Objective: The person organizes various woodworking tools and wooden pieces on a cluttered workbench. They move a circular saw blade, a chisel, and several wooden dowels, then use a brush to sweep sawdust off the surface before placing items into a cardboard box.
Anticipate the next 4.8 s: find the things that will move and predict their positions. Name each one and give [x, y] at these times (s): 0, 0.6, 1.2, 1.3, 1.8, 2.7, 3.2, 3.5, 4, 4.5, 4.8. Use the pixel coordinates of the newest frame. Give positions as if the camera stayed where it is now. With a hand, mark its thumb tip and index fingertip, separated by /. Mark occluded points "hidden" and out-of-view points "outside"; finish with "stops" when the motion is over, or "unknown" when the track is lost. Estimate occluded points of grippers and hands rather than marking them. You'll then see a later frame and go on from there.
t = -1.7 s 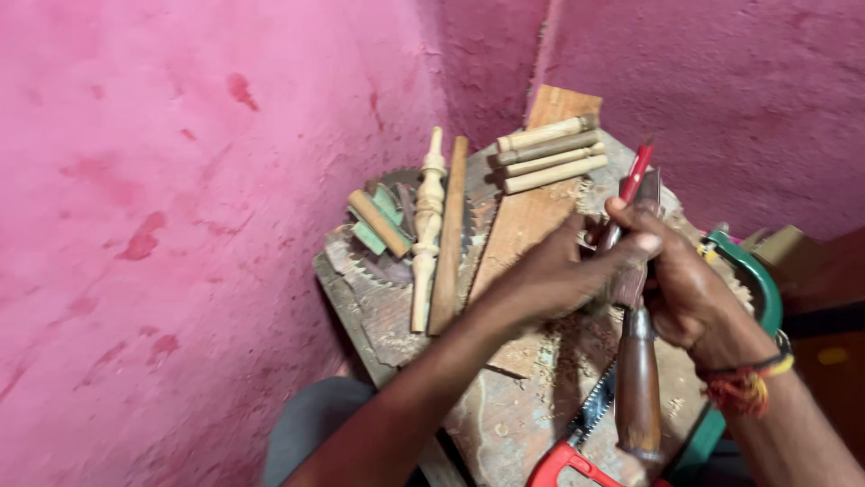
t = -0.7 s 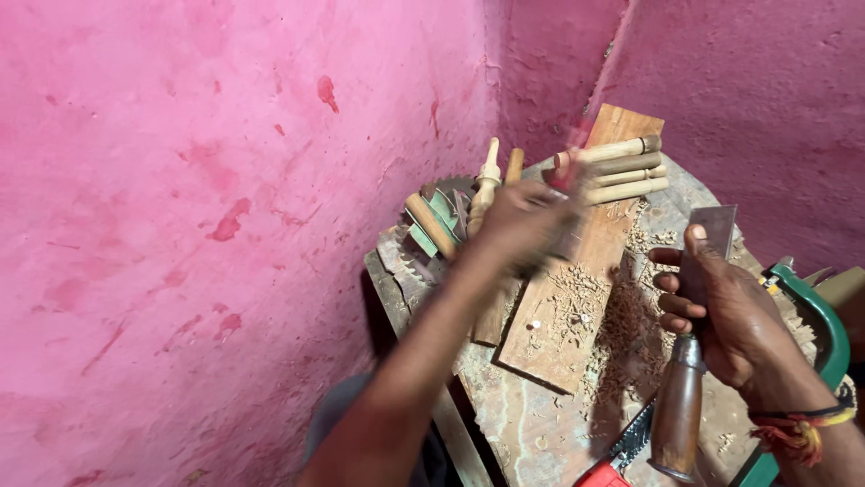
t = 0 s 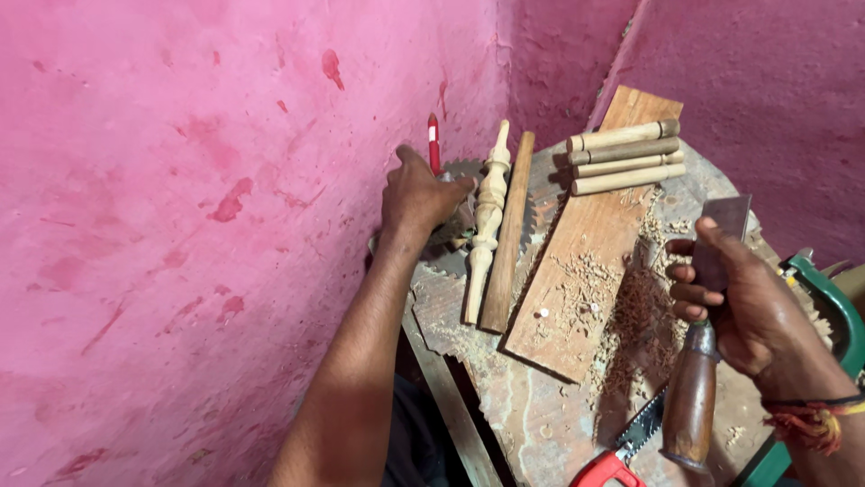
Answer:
red-handled paintbrush: [438, 181] [454, 154] [638, 260] [648, 271] [669, 265] [453, 172] [486, 189] [488, 191] [504, 197] [503, 195] [513, 179]
wide chisel with wooden handle: [703, 329] [707, 330] [686, 329] [682, 332] [675, 311] [472, 200] [496, 211] [496, 213] [509, 223] [512, 221] [516, 219]
left hand: [467, 184]/[405, 158] [492, 141]/[485, 155] [689, 271]/[668, 270] [710, 293]/[677, 277] [696, 333]/[658, 292] [472, 207]/[457, 177] [499, 217]/[479, 195] [499, 221]/[478, 199] [509, 227]/[491, 206] [525, 224]/[490, 206] [529, 185]/[519, 219]
right hand: [703, 223]/[677, 249] [739, 220]/[683, 248] [733, 227]/[701, 233] [731, 230]/[702, 237] [751, 228]/[699, 229] [835, 205]/[718, 214] [838, 205]/[723, 210] [845, 199]/[734, 206] [820, 199]/[731, 210] [812, 199]/[734, 209] [762, 201]/[705, 213]

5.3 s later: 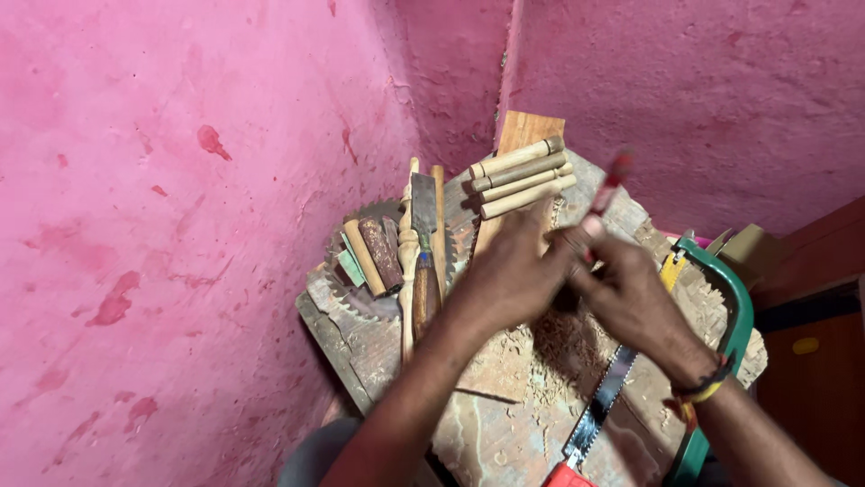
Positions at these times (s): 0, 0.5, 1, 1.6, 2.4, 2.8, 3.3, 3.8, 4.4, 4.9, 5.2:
red-handled paintbrush: [589, 227] [593, 185] [535, 243] [538, 275] [563, 227] [645, 199] [614, 220] [520, 316] [619, 320] [502, 363] [611, 310]
pile of wood shavings: [554, 345] [554, 345] [540, 312] [553, 324] [561, 324] [582, 314] [577, 313] [558, 294] [560, 304] [546, 298] [555, 305]
left hand: [580, 226]/[548, 211] [473, 171]/[438, 164] [469, 181]/[438, 169] [471, 190]/[438, 175] [478, 204]/[451, 187] [480, 213]/[453, 202] [476, 222]/[452, 216] [474, 217]/[451, 215] stops
right hand: [565, 266]/[560, 251] [576, 191]/[575, 184] [520, 253]/[520, 253] [526, 284]/[525, 291] [546, 232]/[539, 222] [626, 193]/[622, 186] [595, 223]/[590, 214] [506, 320]/[501, 302] [597, 327]/[599, 306] [494, 373]/[491, 345] [584, 320]/[585, 299]

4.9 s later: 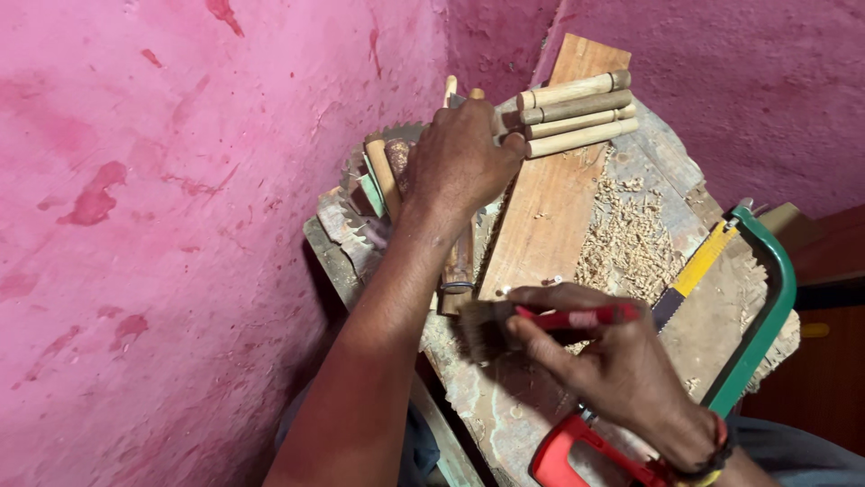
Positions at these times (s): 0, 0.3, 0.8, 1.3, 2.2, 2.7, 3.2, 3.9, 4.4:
red-handled paintbrush: [534, 321] [664, 280] [698, 248] [636, 176] [515, 151] [510, 200] [514, 130] [491, 226] [478, 264]
pile of wood shavings: [619, 257] [615, 267] [617, 264] [607, 269] [617, 261] [619, 248] [615, 277] [619, 251] [616, 258]
left hand: [519, 145]/[500, 152] [518, 152]/[496, 150] [522, 151]/[479, 105] [482, 216]/[454, 123] [478, 225]/[461, 125] [461, 218]/[459, 121] [470, 222]/[446, 120] [417, 211]/[404, 187] [435, 339]/[402, 295]
right hand: [526, 331]/[523, 300] [630, 286]/[632, 264] [675, 245]/[671, 230] [617, 171]/[622, 157] [511, 143]/[526, 165] [509, 198]/[509, 195] [519, 127]/[513, 114] [481, 232]/[488, 209] [463, 275]/[471, 253]

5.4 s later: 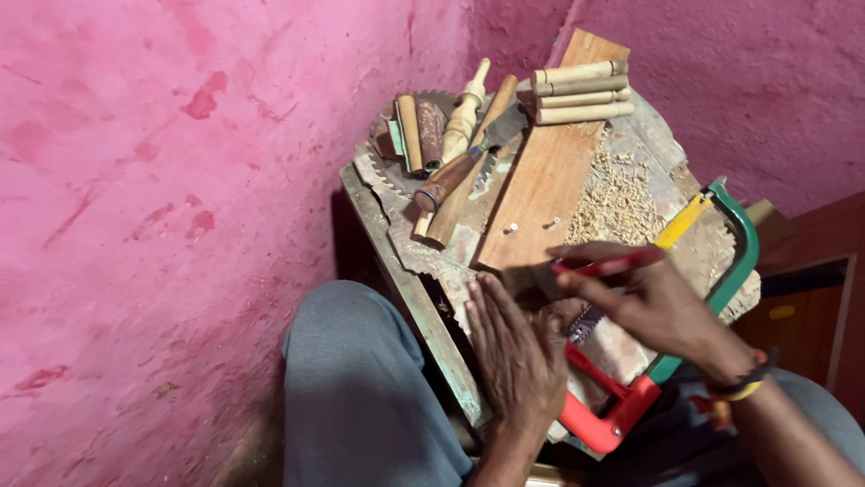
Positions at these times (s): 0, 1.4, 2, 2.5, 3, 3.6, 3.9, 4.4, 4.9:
red-handled paintbrush: [574, 272] [719, 194] [780, 170] [820, 174] [851, 176] outside outside [745, 146] [691, 113]
green hacksaw with red handle: [660, 311] [660, 311] [660, 311] [660, 311] [680, 335] [686, 309] [652, 236] [514, 150] [503, 154]
pile of wood shavings: [608, 216] [618, 234] [618, 234] [618, 234] [618, 234] [618, 234] [618, 234] [618, 234] [607, 223]
left hand: [552, 313]/[483, 278] [608, 220]/[590, 161] [679, 216]/[672, 186] [653, 318]/[630, 298] [631, 320]/[617, 316] [668, 280]/[656, 295] [616, 206]/[613, 215] [471, 109]/[474, 126] [463, 113]/[467, 135]
right hand: [566, 284]/[552, 256] [693, 195]/[691, 175] [777, 157]/[761, 153] [803, 158]/[798, 157] [833, 159]/[826, 158] outside outside [759, 135]/[746, 142] [698, 107]/[687, 108]

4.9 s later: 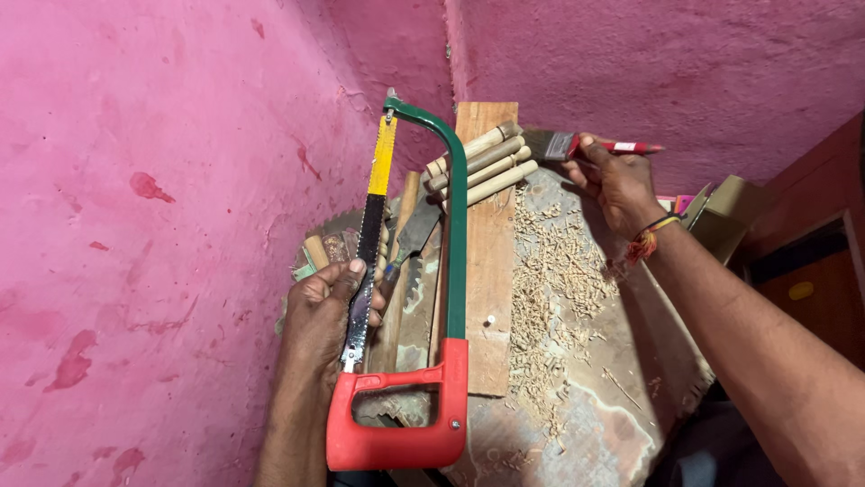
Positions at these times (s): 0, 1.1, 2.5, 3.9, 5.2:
red-handled paintbrush: [587, 146] [646, 180] [586, 273] [577, 253] [634, 250]
green hacksaw with red handle: [408, 287] [410, 292] [404, 273] [381, 299] [403, 295]
pile of wood shavings: [551, 291] [565, 332] [559, 353] [559, 346] [560, 344]
left hand: [359, 261]/[374, 275] [362, 272]/[374, 285] [348, 265]/[366, 277] [333, 274]/[349, 287] [362, 279]/[364, 294]
right hand: [589, 140]/[582, 142] [643, 179]/[634, 177] [595, 275]/[580, 264] [569, 267]/[557, 247] [626, 248]/[633, 254]

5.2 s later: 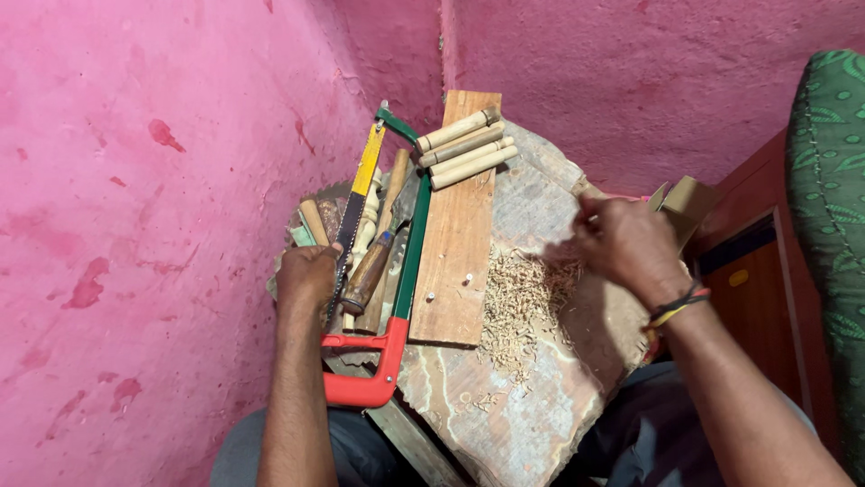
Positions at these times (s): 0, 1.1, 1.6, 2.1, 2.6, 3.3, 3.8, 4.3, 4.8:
red-handled paintbrush: [587, 227] [602, 199] [613, 195] [622, 193] [633, 190] [632, 184] [637, 172] [645, 166] [643, 164]
pile of wood shavings: [518, 308] [511, 307] [539, 314] [539, 314] [526, 312] [520, 297] [515, 285] [508, 283] [495, 278]
left hand: [339, 245]/[340, 260] [378, 232]/[363, 216] [554, 218]/[559, 219] [535, 275]/[534, 259] [533, 419]/[475, 370] [582, 336]/[513, 297] [638, 393]/[625, 315] [634, 351]/[617, 273] [589, 305]/[547, 243]
right hand: [579, 225]/[585, 232] [601, 193]/[592, 201] [617, 184]/[604, 190] [621, 180]/[613, 185] [630, 179]/[624, 182] [627, 173]/[621, 178] [633, 163]/[627, 169] [643, 157]/[631, 158] [642, 156]/[632, 158]

